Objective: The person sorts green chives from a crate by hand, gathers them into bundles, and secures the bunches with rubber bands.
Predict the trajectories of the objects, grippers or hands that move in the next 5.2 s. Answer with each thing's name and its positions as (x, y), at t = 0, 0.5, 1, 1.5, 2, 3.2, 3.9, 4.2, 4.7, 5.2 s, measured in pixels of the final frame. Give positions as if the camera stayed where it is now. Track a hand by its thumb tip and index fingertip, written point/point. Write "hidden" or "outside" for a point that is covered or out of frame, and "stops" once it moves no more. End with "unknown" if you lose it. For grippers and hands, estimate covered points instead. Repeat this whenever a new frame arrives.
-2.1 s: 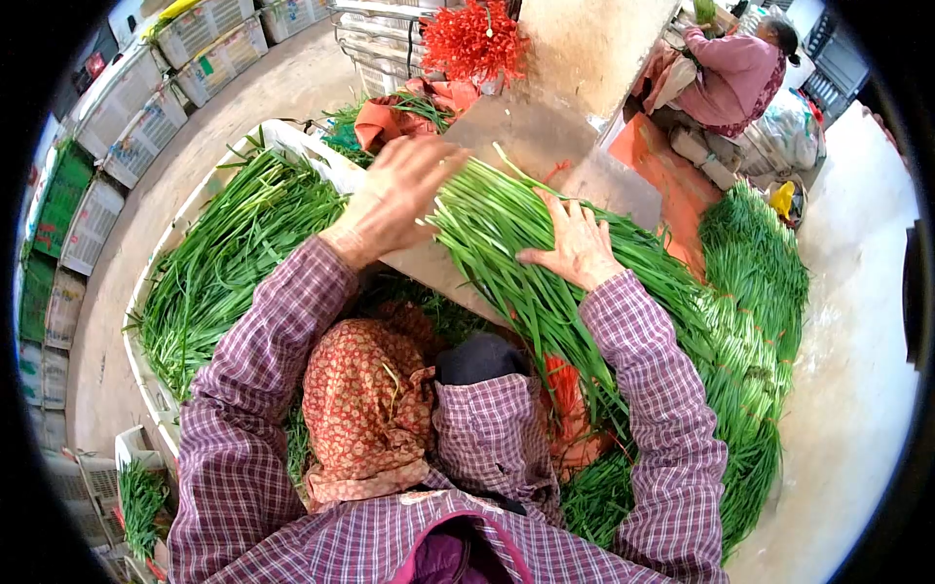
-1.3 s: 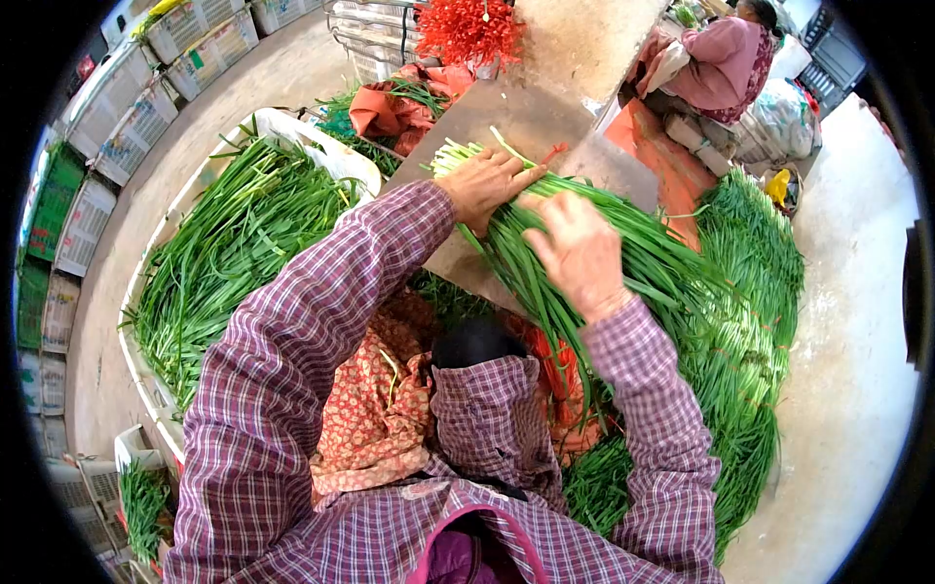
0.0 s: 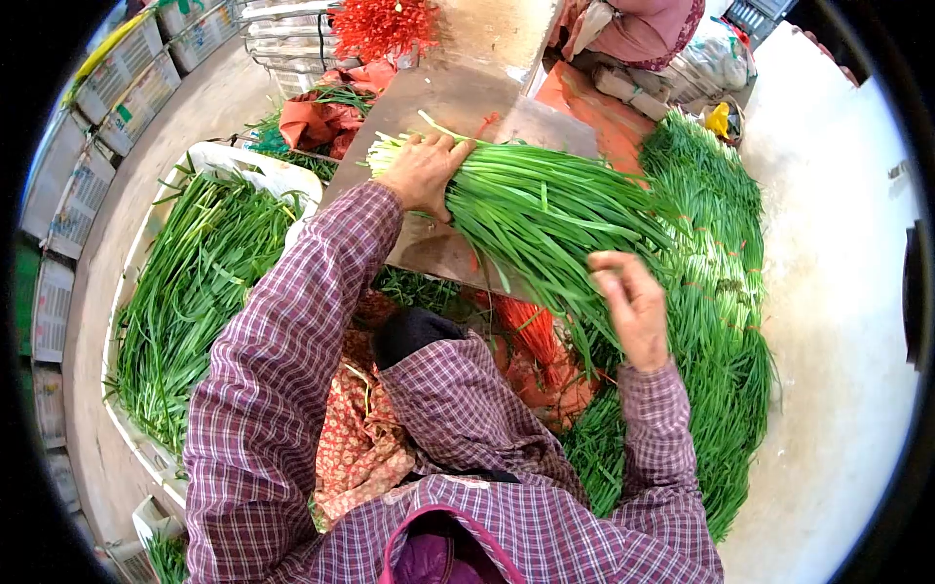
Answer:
large bundle of green chives: (533, 201) (529, 200) (534, 201) (541, 199) (528, 198) (551, 191) (558, 214) (559, 219) (578, 248) (545, 246)
red tie band: (486, 126) (480, 257) (460, 241) (468, 201) hidden (450, 209) (420, 217) (423, 215) (437, 233) (452, 253)
left hand: (443, 216)/(475, 140) (442, 215)/(467, 144) (443, 213)/(464, 147) (441, 233)/(475, 139) (457, 229)/(469, 146) (472, 127)/(465, 127) (472, 149)/(452, 139) (474, 144)/(464, 143) (471, 212)/(457, 207) (462, 220)/(451, 214)
right hand: (603, 277)/(598, 263) (473, 275)/(492, 275) (442, 273)/(459, 276) (488, 163)/(477, 180) (501, 180)/(498, 172) (473, 175)/(482, 165) (474, 179)/(483, 170) (472, 189)/(485, 180) (466, 260)/(476, 247) (465, 236)/(477, 234)

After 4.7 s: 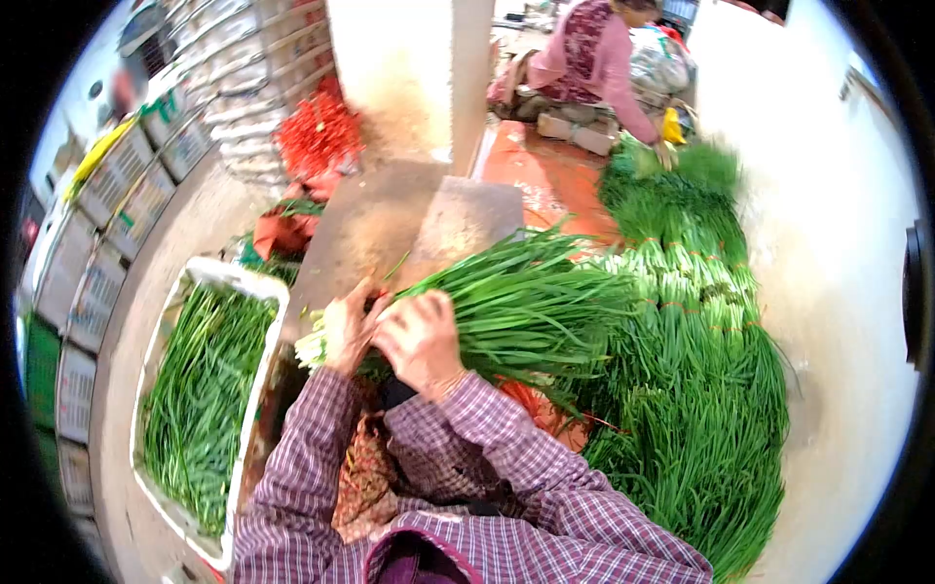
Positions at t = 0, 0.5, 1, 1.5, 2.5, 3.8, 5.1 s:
large bundle of green chives: (482, 307) (454, 312) (450, 312) (448, 315) (447, 303) (425, 313) (339, 349)
red tie band: (384, 313) (388, 336) (388, 338) (387, 348) (385, 315) (386, 344) hidden
left hand: (388, 296)/(379, 294) (382, 304)/(376, 301) (378, 308)/(375, 307) (391, 336)/(379, 310) (398, 336)/(374, 285) (294, 297)/(297, 281) (313, 348)/(397, 352)
right hand: (377, 336)/(384, 325) (387, 317)/(398, 313) (384, 318)/(403, 312) (384, 323)/(399, 315) (385, 293)/(387, 290) (384, 300)/(385, 300) (354, 233)/(355, 243)

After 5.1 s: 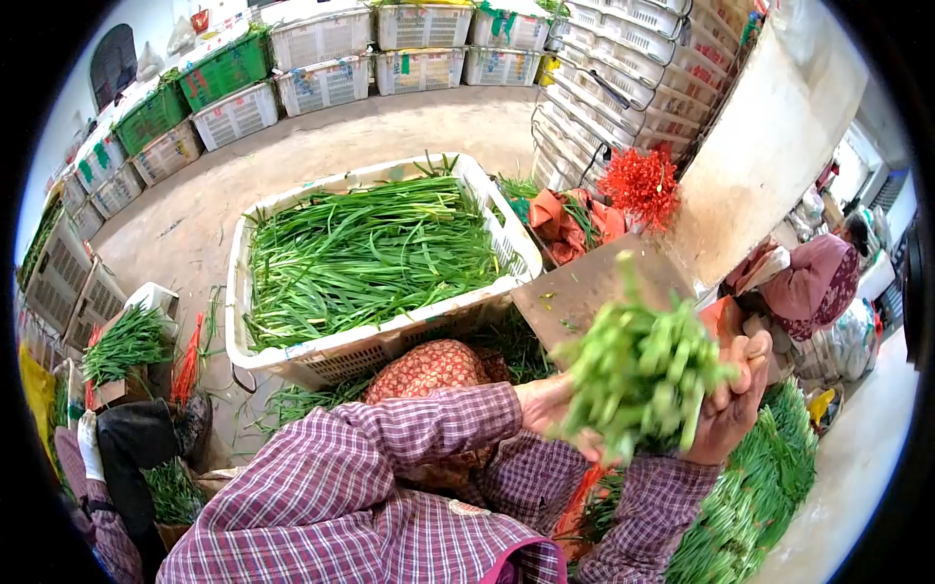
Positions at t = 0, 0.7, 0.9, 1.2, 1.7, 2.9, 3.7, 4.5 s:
large bundle of green chives: (643, 380) (714, 213) (715, 249) (674, 235) (682, 256) (679, 387) (666, 383) (695, 406)
red tie band: hidden (677, 288) (651, 310) (623, 332) (630, 335) (639, 368) (631, 369) (639, 371)
left hand: (597, 351)/(634, 407) (711, 169)/(715, 165) (664, 279)/(660, 218) (588, 327)/(609, 272) (648, 317)/(651, 261) (595, 378)/(633, 328) (603, 374)/(617, 342) (637, 380)/(659, 346)
right hand: (765, 357)/(754, 357) (749, 269)/(739, 268) (676, 330)/(669, 327) (662, 327)/(659, 324) (668, 338)/(662, 338) (671, 328)/(666, 331) (643, 369)/(638, 373) (621, 445)/(615, 428)

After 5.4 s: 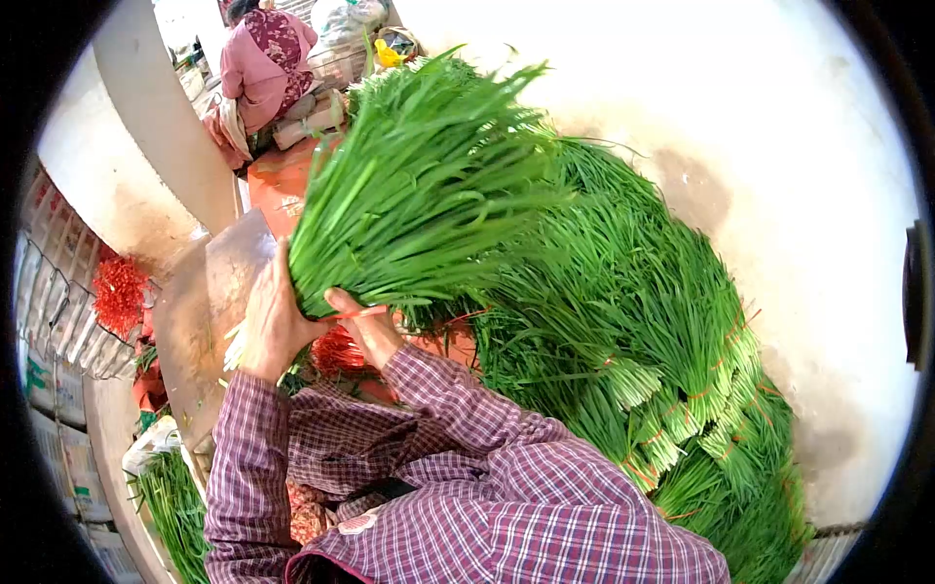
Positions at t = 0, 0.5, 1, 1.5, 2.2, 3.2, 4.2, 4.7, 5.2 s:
large bundle of green chives: (387, 219) (495, 237) (585, 179) (585, 179) (585, 179) hidden hidden hidden hidden
red tie band: (343, 314) (438, 236) (542, 142) (542, 142) (542, 142) hidden hidden hidden hidden
red tie band: hidden hidden hidden hidden (379, 309) (257, 238) (215, 330) (225, 337) (225, 337)
loose handful of green chives: hidden hidden hidden hidden hidden hidden (173, 539) (171, 537) (152, 563)
left hand: (326, 320)/(281, 237) (407, 292)/(402, 202) (226, 370)/(196, 328) (207, 467)/(178, 442) (260, 576)/(248, 573) outside/(231, 583) (180, 522)/(152, 519) (171, 520)/(163, 522) (155, 563)/(148, 559)
right hand: (324, 298)/(326, 294) (479, 257)/(465, 254) (520, 149)/(523, 160) (372, 290)/(370, 294) (362, 306)/(371, 306) (202, 236)/(203, 235) (166, 378)/(171, 364) (163, 428)/(165, 427) (145, 517)/(121, 484)

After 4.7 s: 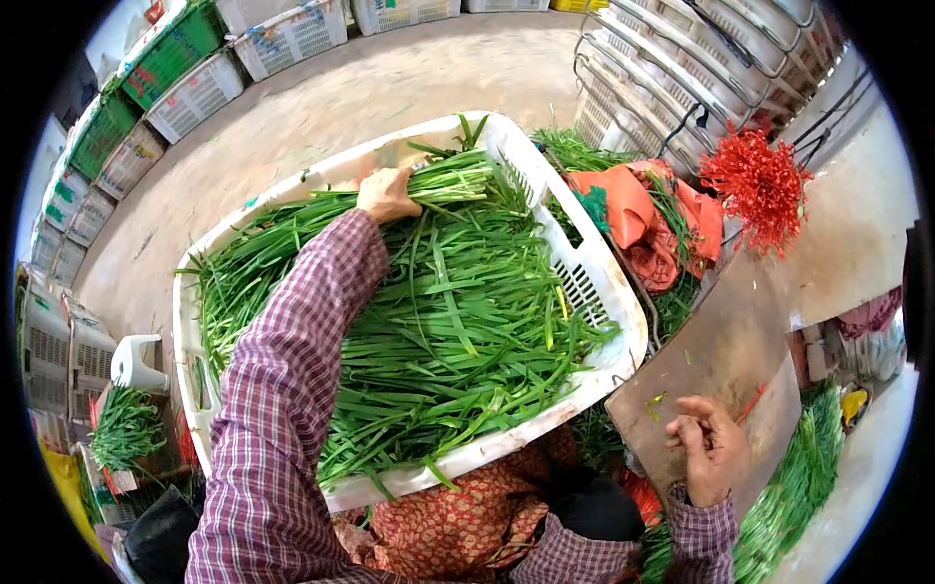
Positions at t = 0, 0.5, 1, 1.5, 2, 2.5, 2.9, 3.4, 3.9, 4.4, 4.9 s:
loose handful of green chives: (380, 200) (316, 172) (303, 194) (307, 183) (279, 173) hidden (154, 545) outside outside (183, 540) (222, 490)
left hand: (416, 212)/(406, 184) (318, 188)/(323, 158) (315, 246)/(300, 153) (321, 213)/(313, 185) (291, 212)/(286, 174) unknown
right hand: (687, 419)/(680, 407) (455, 248)/(511, 157) (280, 244)/(339, 154) (458, 177)/(485, 158) (404, 143)/(406, 136) unknown

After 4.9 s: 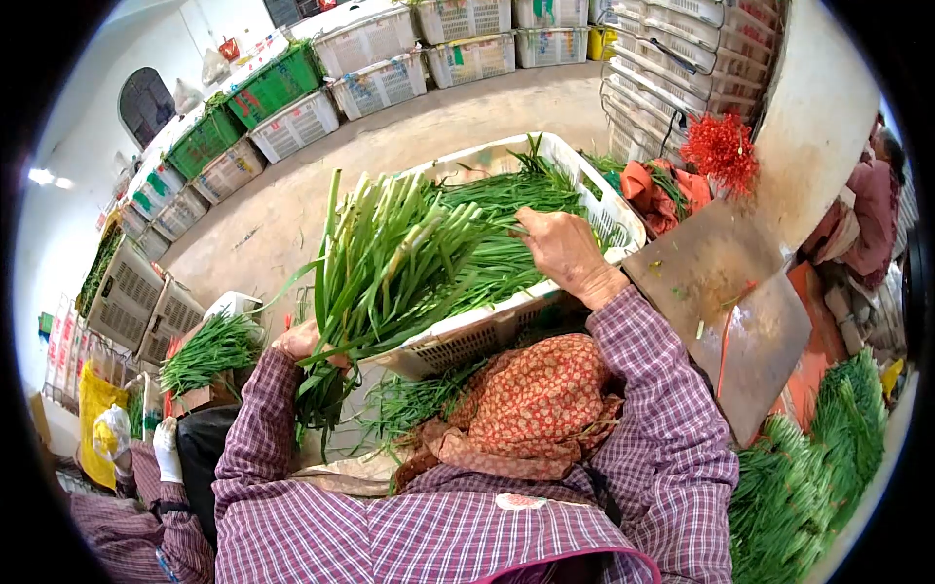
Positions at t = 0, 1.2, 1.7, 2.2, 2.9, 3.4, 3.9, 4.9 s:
loose handful of green chives: (377, 285) (376, 313) (380, 310) (390, 302) (388, 296) (373, 296) (343, 310) (350, 298)
left hand: (344, 365)/(352, 344) (327, 388)/(349, 348) (346, 379)/(367, 322) (377, 366)/(377, 313) (392, 354)/(389, 314) (371, 336)/(359, 294) (349, 306)/(370, 263) (351, 308)/(365, 261)
right hand: (520, 226)/(527, 225) (451, 255)/(438, 249) (475, 208)/(469, 220) (421, 265)/(450, 277) (412, 273)/(433, 257) (519, 212)/(522, 230) (449, 273)/(469, 267) (442, 222)/(432, 221)

